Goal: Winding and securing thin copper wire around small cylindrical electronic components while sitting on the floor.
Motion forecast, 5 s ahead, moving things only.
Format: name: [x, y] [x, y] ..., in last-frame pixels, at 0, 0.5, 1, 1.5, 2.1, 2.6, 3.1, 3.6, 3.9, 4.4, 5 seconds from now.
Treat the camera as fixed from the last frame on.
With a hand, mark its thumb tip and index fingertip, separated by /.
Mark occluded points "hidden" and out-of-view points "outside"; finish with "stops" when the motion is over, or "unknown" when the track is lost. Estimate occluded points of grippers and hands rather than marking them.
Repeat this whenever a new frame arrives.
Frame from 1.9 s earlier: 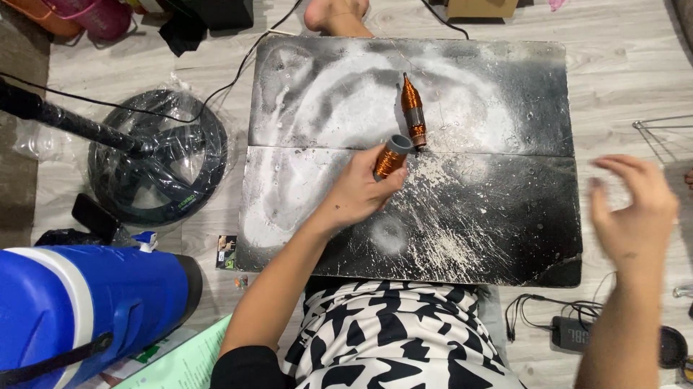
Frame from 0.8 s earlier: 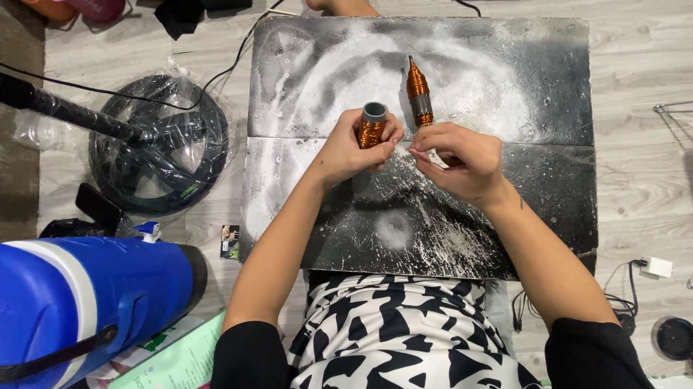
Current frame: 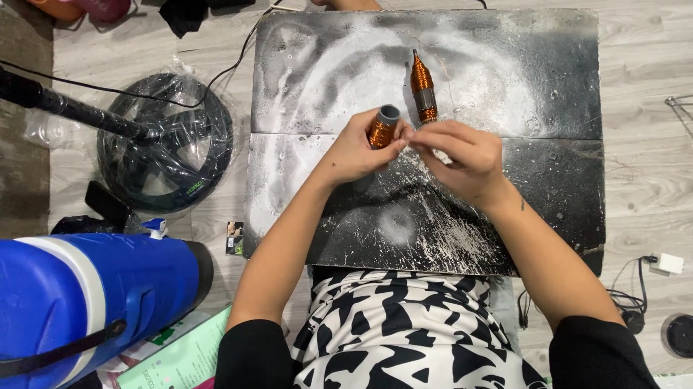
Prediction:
gray tube wound with copper wire: [380, 133] [377, 128] [372, 125] [367, 123] [366, 123] [365, 125] [361, 124] [359, 134] [365, 142] [382, 159] [380, 158]
left hand: [404, 144]/[396, 140] [400, 139]/[390, 133] [399, 134]/[386, 127] [397, 130]/[382, 124] [395, 127]/[379, 119] [395, 128]/[378, 121] [392, 130]/[375, 121] [376, 107]/[380, 108] [385, 119]/[387, 124] [405, 125]/[410, 139] [402, 134]/[400, 147]
right hand: [418, 142]/[409, 139] [419, 158]/[413, 154] [423, 151]/[412, 148] [426, 139]/[420, 137] [423, 151]/[410, 146] [429, 139]/[422, 135] [441, 129]/[431, 127] [454, 115]/[453, 115] [439, 132]/[436, 122] [410, 168]/[409, 168] [414, 149]/[406, 134]

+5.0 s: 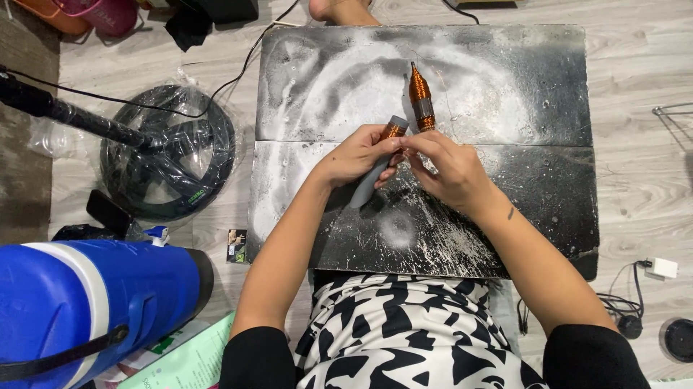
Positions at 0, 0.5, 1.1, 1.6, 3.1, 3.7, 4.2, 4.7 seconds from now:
gray tube wound with copper wire: [379, 162] [373, 157] [371, 157] [371, 155] [366, 131] [358, 167] [370, 199] [375, 245]
left hand: [400, 139]/[398, 152] [399, 138]/[401, 150] [396, 135]/[394, 148] [397, 135]/[395, 143] [380, 140]/[374, 135] [377, 175]/[364, 163] [385, 208]/[376, 203] [395, 266]/[381, 260]
right hand: [411, 153]/[403, 138] [411, 158]/[398, 125] [404, 154]/[397, 131] [409, 157]/[396, 126] [413, 160]/[406, 153] [413, 191]/[409, 186] [416, 192]/[409, 191] [417, 183]/[412, 182]

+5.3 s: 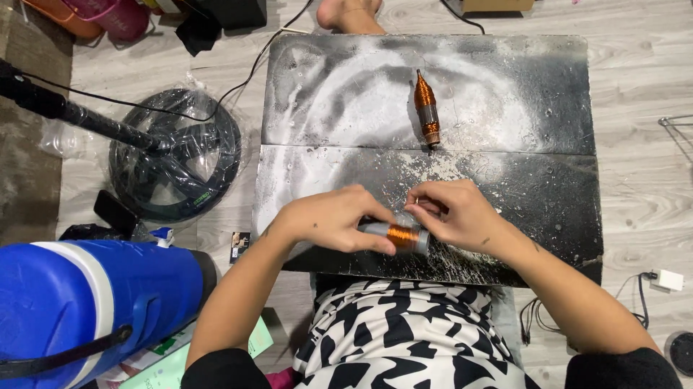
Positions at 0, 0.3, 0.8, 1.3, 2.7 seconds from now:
gray tube wound with copper wire: [377, 231] [361, 179] [368, 218] [389, 180] [382, 179]
left hand: [391, 247]/[385, 243] [380, 188]/[366, 186] [383, 227]/[369, 228] [398, 190]/[399, 167] [405, 189]/[402, 183]
right hand: [415, 205]/[409, 202] [413, 199]/[409, 196] [415, 202]/[410, 198] [420, 183]/[419, 185] [415, 191]/[412, 175]

